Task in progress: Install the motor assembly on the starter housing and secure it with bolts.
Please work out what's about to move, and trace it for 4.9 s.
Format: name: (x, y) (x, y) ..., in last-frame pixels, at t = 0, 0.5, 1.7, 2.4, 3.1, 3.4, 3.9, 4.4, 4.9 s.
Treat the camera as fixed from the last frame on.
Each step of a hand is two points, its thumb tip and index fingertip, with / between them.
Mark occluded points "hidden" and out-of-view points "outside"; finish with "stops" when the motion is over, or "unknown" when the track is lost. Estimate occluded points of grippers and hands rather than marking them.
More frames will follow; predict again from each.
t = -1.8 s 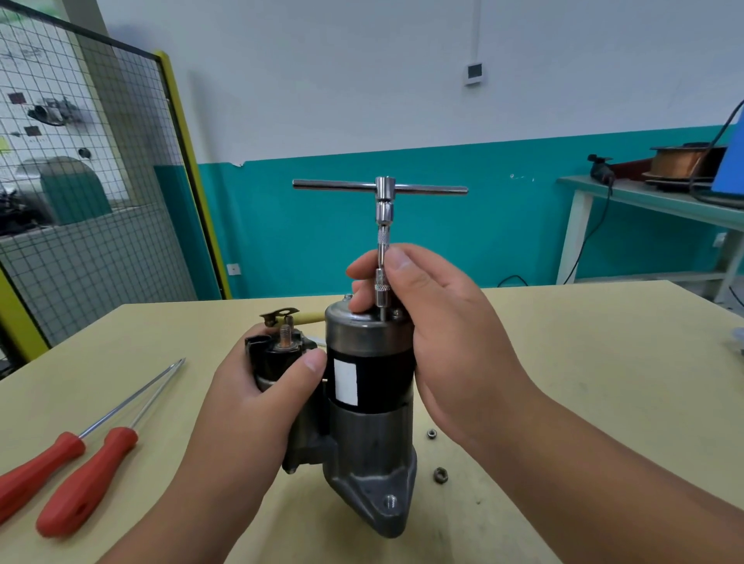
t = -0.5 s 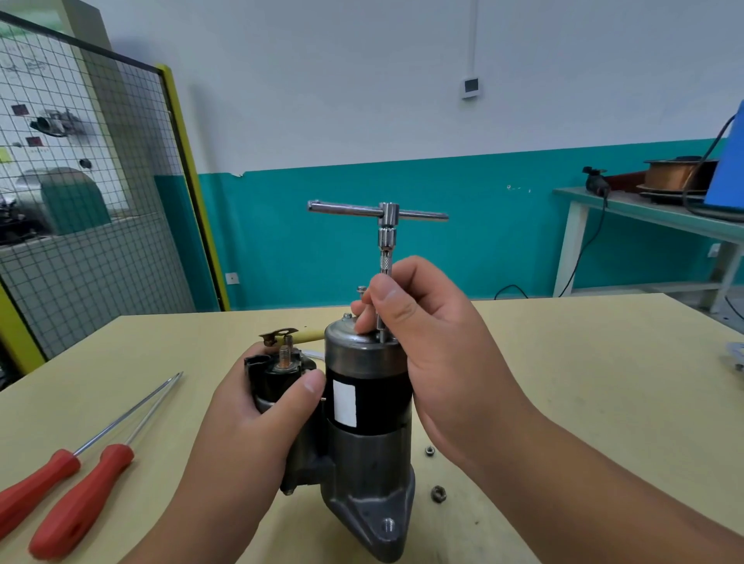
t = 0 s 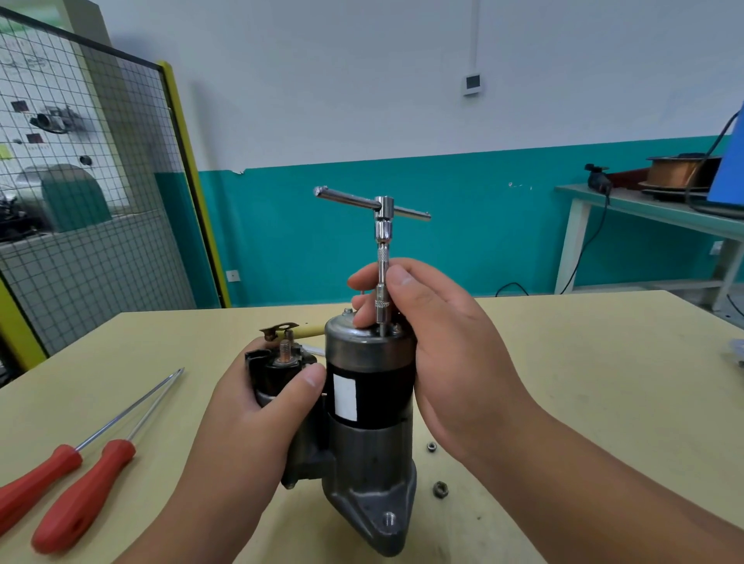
chrome T-handle socket wrench: (384, 233) (394, 234) (384, 234) (399, 235) (403, 234) (397, 234) (406, 236) (397, 234) (400, 233)
right hand: (391, 272)/(352, 286) (369, 280)/(367, 295) (389, 275)/(351, 288) (387, 273)/(356, 280) (373, 281)/(359, 289) (385, 273)/(357, 291) stops

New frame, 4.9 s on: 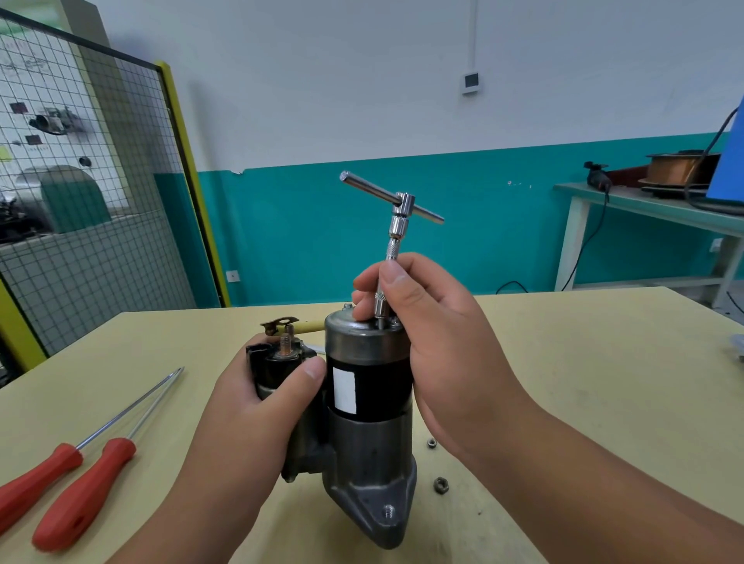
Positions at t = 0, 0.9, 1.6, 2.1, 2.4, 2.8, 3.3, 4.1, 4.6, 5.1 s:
chrome T-handle socket wrench: (399, 227) (408, 229) (407, 229) (441, 245) (434, 239) (423, 229) (410, 229) (429, 233) stops
right hand: (379, 268)/(355, 288) (378, 271)/(356, 285) (378, 271)/(354, 283) (393, 264)/(365, 289) (390, 257)/(357, 304) (388, 255)/(362, 309) (378, 263)/(355, 304) (381, 265)/(355, 300) (390, 259)/(355, 305) (388, 264)/(364, 312)

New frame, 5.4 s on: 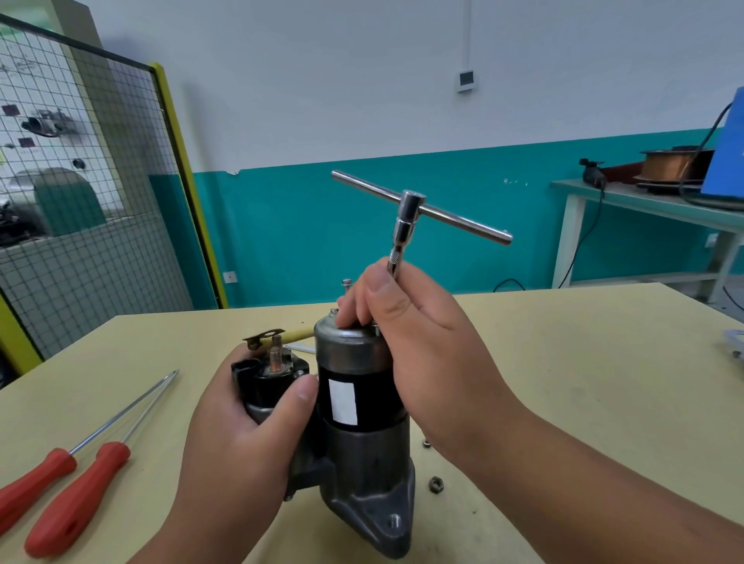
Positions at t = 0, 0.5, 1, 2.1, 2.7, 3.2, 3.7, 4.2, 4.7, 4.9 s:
chrome T-handle socket wrench: (403, 233) (396, 233) (401, 236) (413, 239) (418, 239) (423, 240) (441, 255) (450, 271) (452, 278) (453, 278)
left hand: (302, 387)/(298, 353) (300, 389)/(298, 352) (298, 381)/(297, 351) (301, 378)/(300, 344) (302, 369)/(300, 341) stops
right hand: (367, 268)/(349, 322) (364, 271)/(337, 317) (369, 273)/(344, 320) (362, 272)/(345, 313) (361, 278)/(342, 307) (364, 279)/(343, 306) (359, 279)/(342, 311) stops

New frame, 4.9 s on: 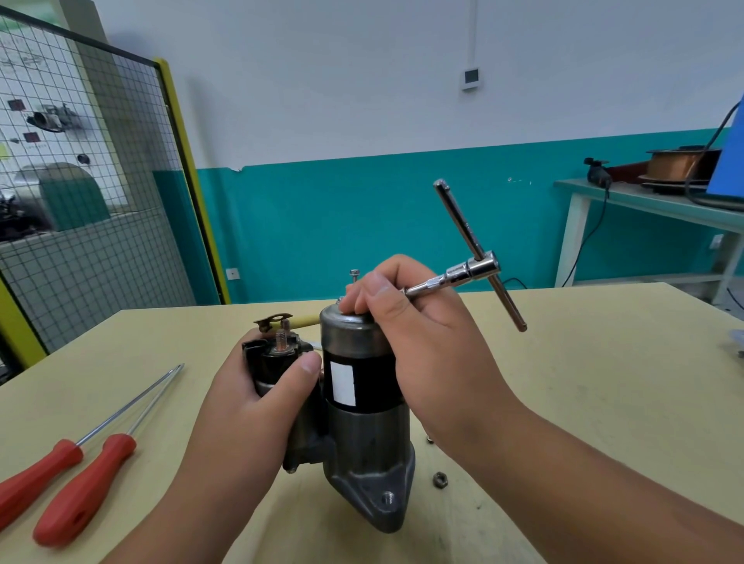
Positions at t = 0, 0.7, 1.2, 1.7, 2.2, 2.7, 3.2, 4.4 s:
chrome T-handle socket wrench: (460, 273) (462, 278) (462, 281) (462, 285) (460, 308) (460, 326) (454, 331) (454, 185)
grey and black starter motor assembly: (351, 413) (351, 411) (350, 412) (349, 411) (348, 409) (349, 408) (349, 409) (363, 438)
left hand: (310, 361)/(309, 344) (312, 360)/(310, 340) (308, 357)/(308, 340) (310, 358)/(307, 343) (309, 356)/(307, 341) (309, 354)/(308, 343) (307, 356)/(307, 345) (315, 383)/(321, 351)
right hand: (364, 275)/(349, 308) (366, 272)/(350, 306) (367, 273)/(348, 302) (365, 274)/(349, 305) (361, 277)/(350, 308) (377, 266)/(349, 304) (369, 277)/(347, 306) (452, 184)/(429, 220)

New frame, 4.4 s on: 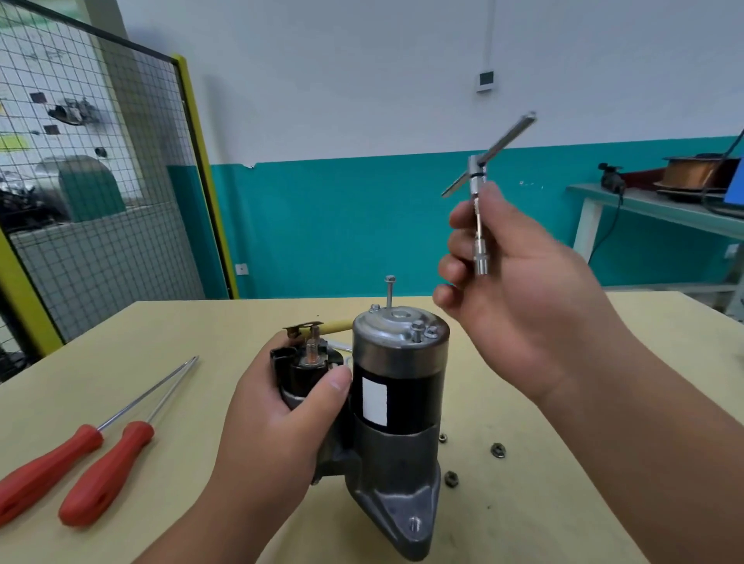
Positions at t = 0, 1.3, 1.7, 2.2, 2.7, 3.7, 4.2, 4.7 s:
chrome T-handle socket wrench: (478, 190) (431, 228) (439, 236) stops
right hand: (476, 188)/(453, 224) (413, 257)/(394, 294) (423, 267)/(399, 300) (413, 271)/(395, 300) (418, 260)/(394, 299) (415, 255)/(391, 290) (423, 257)/(392, 290) (416, 256)/(389, 292)

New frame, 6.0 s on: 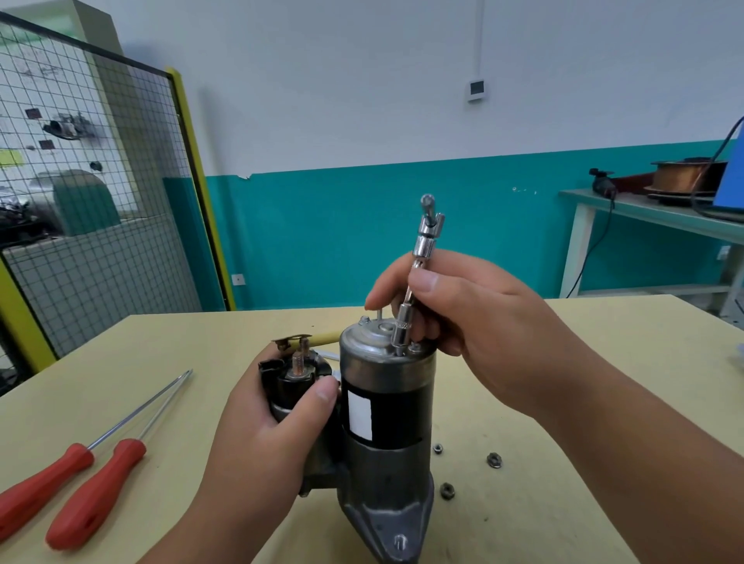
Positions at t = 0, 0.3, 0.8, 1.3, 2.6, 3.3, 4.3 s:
chrome T-handle socket wrench: (424, 248) (410, 249) (405, 248) (414, 249) (418, 245) stops
grey and black starter motor assembly: (370, 449) (371, 448) (370, 447) (368, 446) (370, 443) (369, 440) (367, 432)
right hand: (406, 271)/(372, 302) (389, 272)/(373, 311) (391, 274)/(371, 309) (398, 270)/(370, 306) (394, 266)/(374, 310) (390, 269)/(376, 308) (388, 275)/(376, 302)

